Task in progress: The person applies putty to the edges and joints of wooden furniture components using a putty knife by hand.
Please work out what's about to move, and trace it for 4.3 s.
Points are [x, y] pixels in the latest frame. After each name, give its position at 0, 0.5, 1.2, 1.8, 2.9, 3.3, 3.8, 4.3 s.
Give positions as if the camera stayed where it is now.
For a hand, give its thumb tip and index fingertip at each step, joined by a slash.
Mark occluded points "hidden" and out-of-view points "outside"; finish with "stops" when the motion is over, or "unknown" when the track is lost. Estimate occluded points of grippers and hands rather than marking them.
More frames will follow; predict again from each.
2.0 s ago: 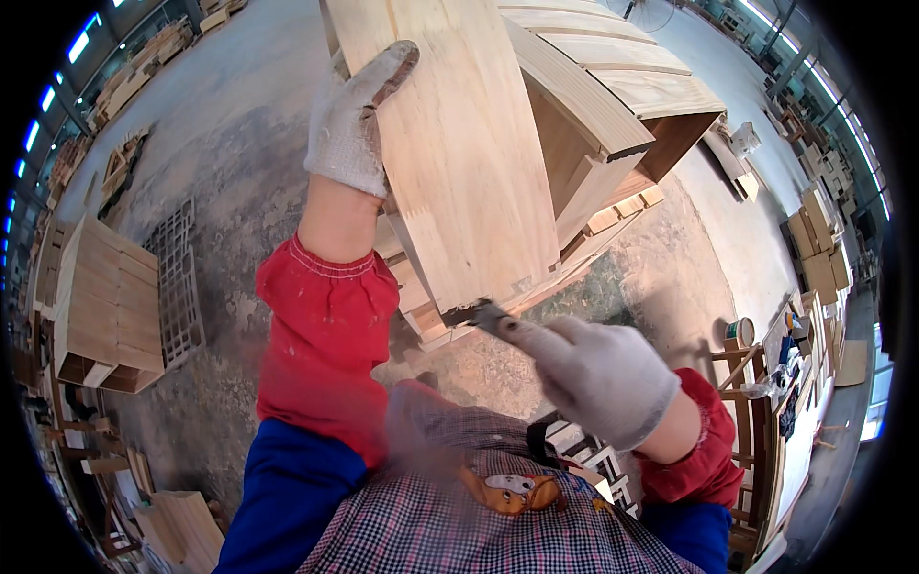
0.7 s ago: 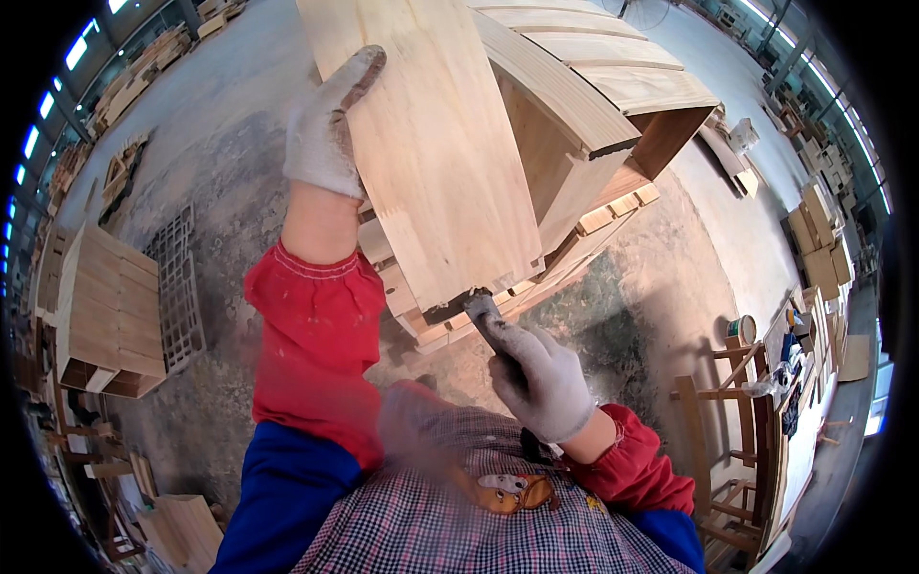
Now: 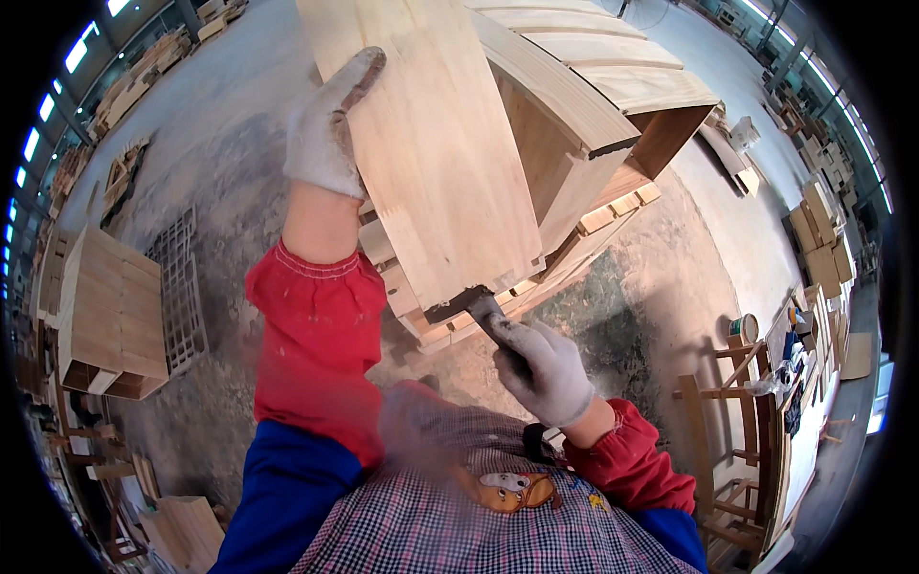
light wooden drawer: [431, 151] [432, 151] [431, 139] [418, 135] [408, 128] [410, 128] [406, 129] [413, 121]
putty knife with wooden handle: [494, 324] [459, 323] [520, 307] [526, 309] [474, 326] [586, 270] [520, 312] [562, 286]
right hand: [511, 362]/[498, 323] [528, 356]/[485, 316] [534, 356]/[528, 299] [534, 354]/[530, 308] [516, 370]/[492, 322] [613, 307]/[589, 271] [533, 355]/[527, 310] [596, 321]/[573, 284]

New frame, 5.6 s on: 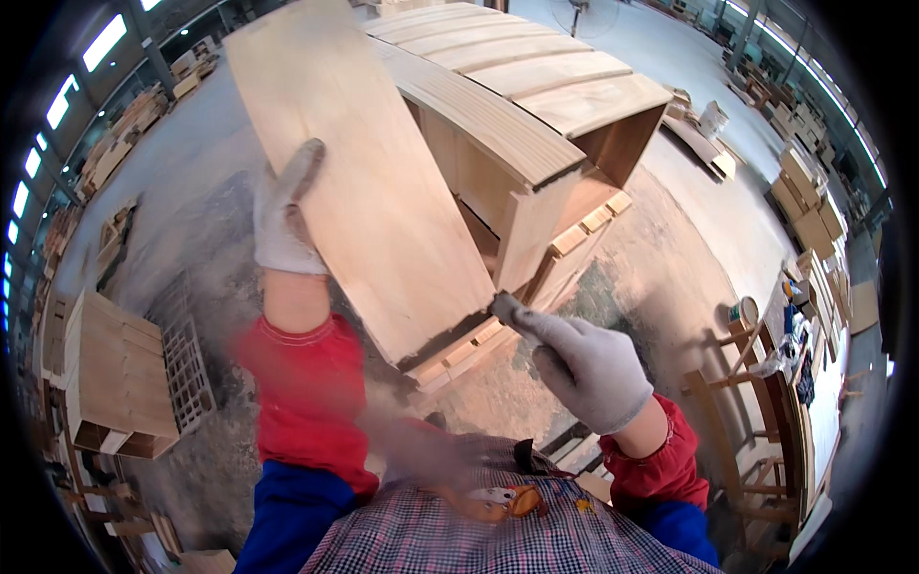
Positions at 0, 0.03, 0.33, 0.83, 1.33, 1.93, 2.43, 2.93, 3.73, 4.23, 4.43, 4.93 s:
light wooden drawer: [362, 179] [369, 181] [379, 203] [376, 208] [377, 208] [381, 207] [380, 217] [388, 210] [387, 213] [391, 215] [385, 213] [381, 224]
putty knife with wooden handle: [518, 317] [521, 318] [556, 298] [407, 235] [391, 247] [385, 255] [419, 152] [388, 280] [387, 273] [395, 263] [413, 251] [437, 154]
left hand: [315, 149]/[316, 126] [318, 151]/[317, 129] [371, 234]/[361, 185] [425, 311]/[446, 268] [399, 315]/[447, 272] [406, 313]/[451, 268] [419, 320]/[459, 283] [421, 322]/[458, 281] [416, 331]/[453, 285] [412, 324]/[457, 286] [405, 327]/[448, 278] [400, 314]/[441, 284]
right hand: [555, 358]/[532, 316] [553, 358]/[531, 317] [581, 345]/[567, 297] [457, 323]/[426, 251] [442, 325]/[408, 266] [451, 323]/[404, 276] [486, 249]/[438, 175] [441, 375]/[407, 297] [432, 355]/[394, 294] [453, 356]/[413, 288] [467, 334]/[430, 266] [486, 247]/[448, 176]

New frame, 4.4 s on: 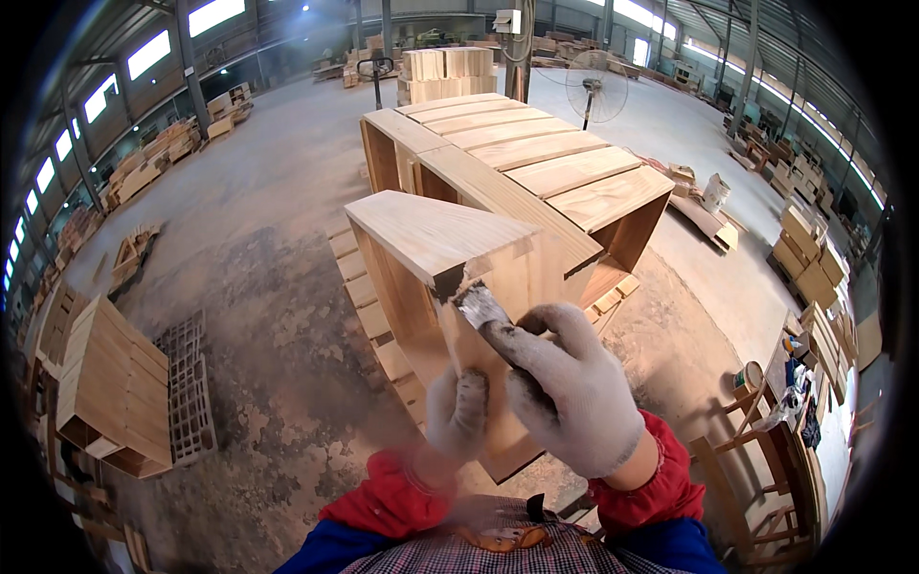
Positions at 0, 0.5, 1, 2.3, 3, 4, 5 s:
light wooden drawer: [452, 290] [449, 298] [454, 302] [449, 304] [450, 298] [456, 308] [455, 311]
putty knife with wooden handle: [490, 319] [510, 252] [542, 270] [464, 337] [474, 338] [499, 298] [538, 298]
left hand: [467, 379]/[495, 345] [463, 369]/[491, 349] [456, 380]/[472, 385] [455, 399]/[476, 362] [448, 394]/[481, 365] [443, 392]/[468, 386] [444, 412]/[449, 392]
right hand: [523, 379]/[503, 329] [539, 318]/[519, 268] [588, 315]/[560, 271] [520, 382]/[483, 338] [503, 400]/[483, 351] [534, 351]/[510, 314] [571, 344]/[550, 303]

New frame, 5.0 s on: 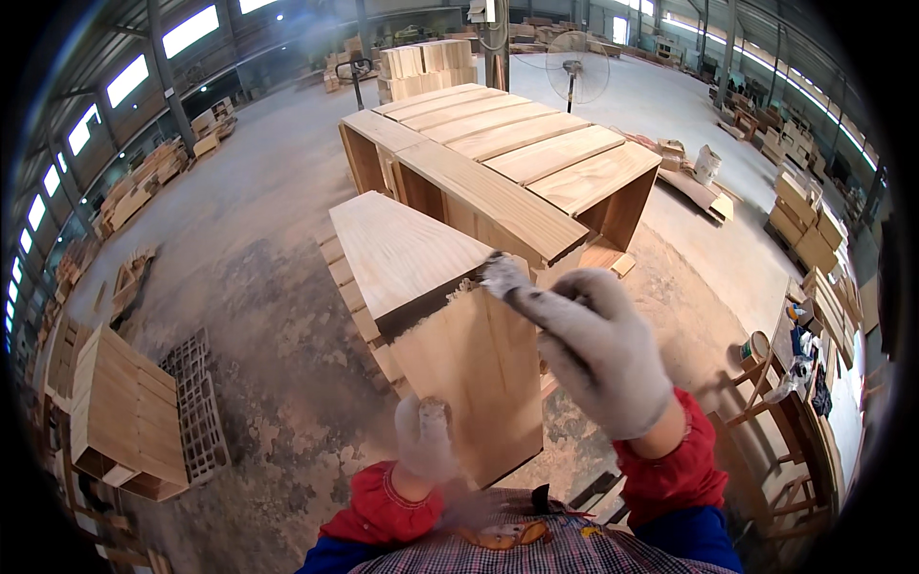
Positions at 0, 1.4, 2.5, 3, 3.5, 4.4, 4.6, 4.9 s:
light wooden drawer: [438, 309] [435, 307] [670, 207] stops
putty knife with wooden handle: [517, 290] [590, 334] [655, 474] [709, 429] [763, 423] [799, 384] [794, 373] [792, 371]
left hand: [437, 412]/[442, 390] [457, 392]/[459, 369] [645, 384]/[653, 358] [708, 322]/[712, 318] [767, 355]/[766, 357] [781, 365]/[782, 367] [778, 357]/[779, 360] [779, 357]/[780, 360]
right hand: [556, 334]/[528, 295] [599, 381]/[594, 331] [659, 472]/[654, 473] [716, 430]/[713, 428] [766, 422]/[763, 422] [802, 390]/[798, 386] [799, 381]/[793, 378] [797, 379]/[791, 375]

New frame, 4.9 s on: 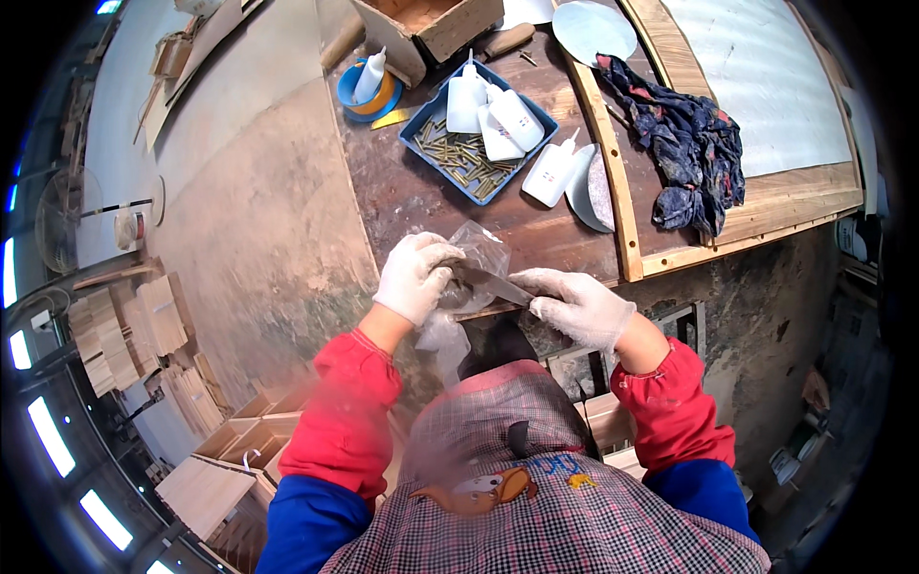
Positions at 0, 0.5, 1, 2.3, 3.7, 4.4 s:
light wooden drawer: [215, 511] [215, 511] [215, 511] [215, 511] outside outside
putty knife with wooden handle: [505, 288] [509, 277] [501, 283] [321, 497] outside outside
left hand: [443, 272]/[457, 257] [454, 277]/[465, 259] [456, 273]/[469, 258] [334, 490]/[325, 483] outside outside
right hand: [537, 305]/[514, 280] [542, 294]/[521, 270] [538, 304]/[513, 275] [322, 506]/[318, 488] outside outside

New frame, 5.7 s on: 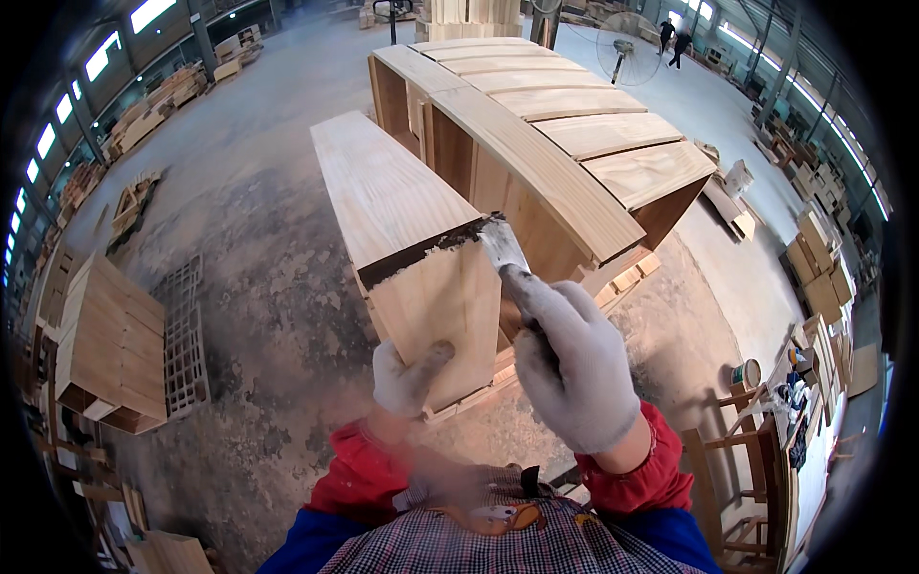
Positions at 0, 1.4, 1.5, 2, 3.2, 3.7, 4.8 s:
light wooden drawer: [416, 251] [413, 254] [414, 255] [413, 242] [389, 244] [416, 270] [285, 337]
putty knife with wooden handle: [513, 265] [462, 275] [475, 269] [438, 293] [496, 356] [581, 377] [573, 381]
left hand: [438, 348]/[441, 335] [442, 349]/[445, 342] [440, 348]/[444, 343] [442, 340]/[443, 332] [354, 171]/[360, 164] [478, 411]/[468, 374] [169, 277]/[170, 294]
right hand: [536, 341]/[519, 276] [550, 337]/[503, 293] [556, 332]/[511, 289] [517, 354]/[482, 317] [518, 383]/[504, 343] [586, 371]/[586, 335] [577, 372]/[562, 335]

